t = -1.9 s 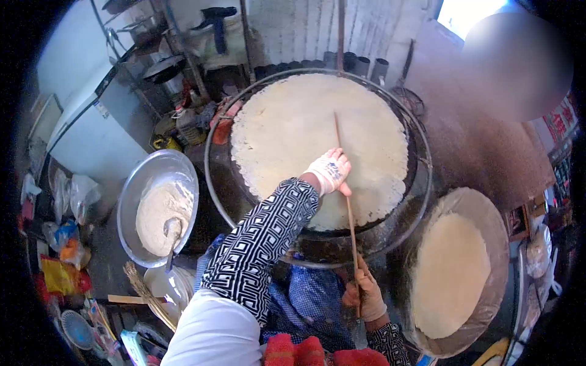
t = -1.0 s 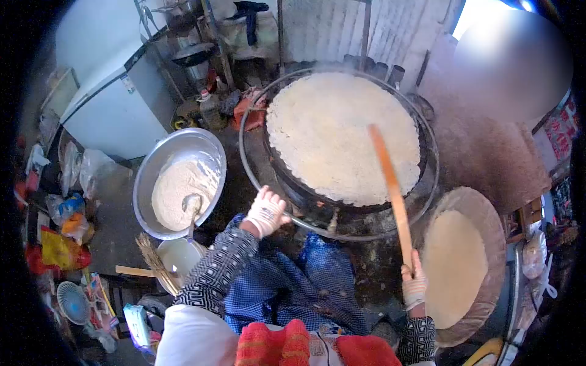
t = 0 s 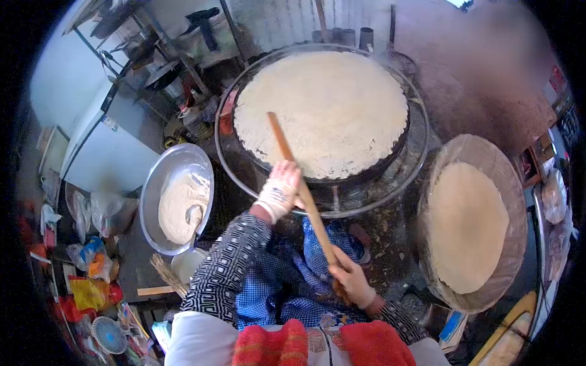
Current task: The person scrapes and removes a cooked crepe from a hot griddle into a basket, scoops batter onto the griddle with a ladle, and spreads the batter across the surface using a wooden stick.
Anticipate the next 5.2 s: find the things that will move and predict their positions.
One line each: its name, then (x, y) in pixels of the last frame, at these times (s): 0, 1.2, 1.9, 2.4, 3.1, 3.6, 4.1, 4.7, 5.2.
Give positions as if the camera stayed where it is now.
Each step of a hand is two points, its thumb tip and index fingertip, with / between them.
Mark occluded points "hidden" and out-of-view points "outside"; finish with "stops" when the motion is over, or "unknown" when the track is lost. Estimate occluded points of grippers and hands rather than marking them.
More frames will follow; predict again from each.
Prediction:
long flat wooden stick: (309, 206) (331, 158) (382, 195) (308, 205) (274, 202) (370, 197) (335, 171) (341, 184) (263, 222)
left hand: (304, 208)/(297, 168) (320, 141)/(317, 113) (370, 212)/(376, 167) (305, 205)/(297, 164) (300, 226)/(289, 209) (368, 214)/(378, 171) (319, 148)/(316, 119) (257, 206)/(248, 195) (348, 273)/(341, 258)
right hand: (329, 267)/(331, 247) (347, 192)/(345, 181) (375, 283)/(386, 265) (335, 273)/(336, 256) (305, 262)/(307, 244) (376, 294)/(388, 275) (341, 219)/(343, 207) (374, 254)/(378, 232) (323, 289)/(317, 268)

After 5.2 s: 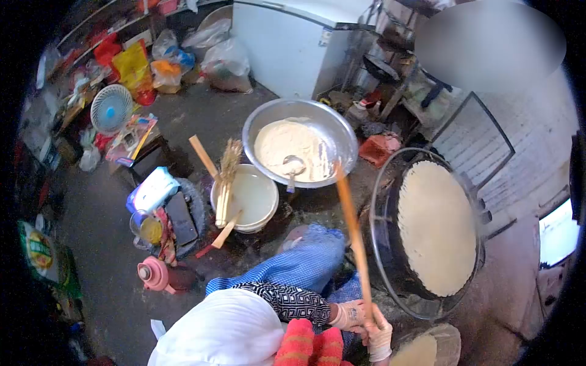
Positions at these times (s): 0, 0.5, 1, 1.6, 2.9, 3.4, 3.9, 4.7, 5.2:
long flat wooden stick: (356, 242) (246, 235) (231, 230) stops
blue scraper: outside outside outside outside (407, 270) (401, 273) (400, 275) (402, 271) (404, 267)
left hand: (364, 327)/(369, 315) (338, 283)/(344, 261) (340, 255)/(339, 250) (351, 257)/(357, 239) (366, 167)/(376, 160) (362, 221)/(358, 218) (349, 282)/(362, 262) (345, 266)/(351, 246) (346, 268)/(353, 247)
right hand: (367, 323)/(374, 307) (300, 297)/(288, 268) outside outside (413, 275)/(417, 270) (409, 279)/(411, 275) (407, 285)/(410, 281) (408, 284)/(412, 278) (413, 277)/(414, 272)

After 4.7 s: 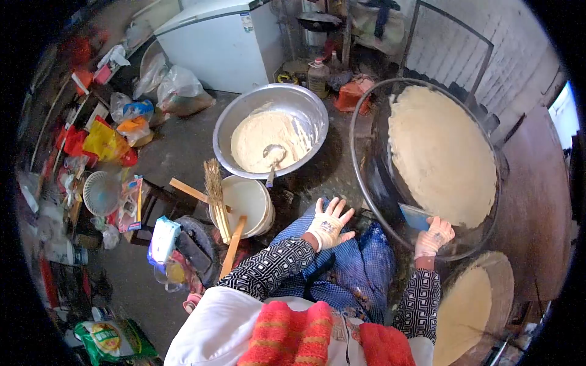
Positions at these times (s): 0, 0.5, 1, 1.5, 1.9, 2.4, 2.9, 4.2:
blue scraper: (417, 217) (418, 211) (402, 186) (392, 171) (402, 189) (402, 167) (404, 183) (410, 188)
round rotating griddle with ring rail: (432, 167) (432, 167) (432, 167) (432, 167) (430, 166) (428, 235) stops
left hand: (352, 233)/(351, 210) (355, 234)/(354, 210) (346, 214)/(344, 192) (338, 121)/(348, 112) (367, 193)/(362, 192) (347, 235)/(344, 212) (337, 225)/(331, 203) (376, 315)/(379, 308)
right hand: (428, 229)/(430, 221) (431, 219)/(431, 214) (415, 198)/(413, 189) (407, 186)/(405, 175) (417, 200)/(415, 190) (415, 185)/(414, 176) (417, 200)/(416, 190) (421, 201)/(423, 193)

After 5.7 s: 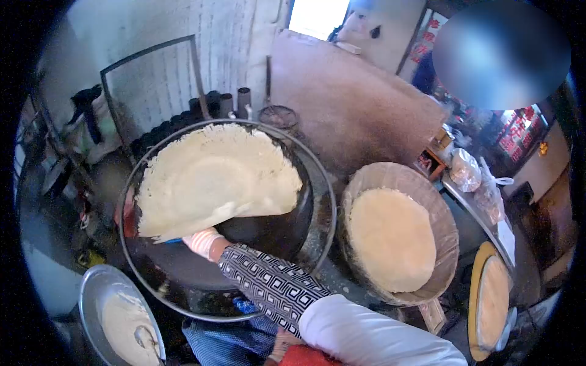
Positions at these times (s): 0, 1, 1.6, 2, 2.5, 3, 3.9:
blue scraper: (172, 240) hidden (330, 213) (402, 347) (424, 325) (428, 330) hidden
round rotating griddle with ring rail: (226, 209) (226, 209) (226, 209) (226, 209) (226, 209) (226, 209) (219, 246)
large thin crepe: (218, 179) (229, 220) (243, 237) (243, 237) (243, 237) (243, 237) (199, 265)
left hand: (284, 327)/(272, 316) (260, 358)/(245, 351) (272, 364)/(257, 357) outside outside (187, 362)/(172, 350) (241, 357)/(232, 354)
right hand: (186, 236)/(183, 228) (217, 226)/(217, 220) (328, 218)/(330, 216) (399, 355)/(402, 351) (417, 327)/(428, 322) (391, 334)/(392, 331) (226, 327)/(215, 309)

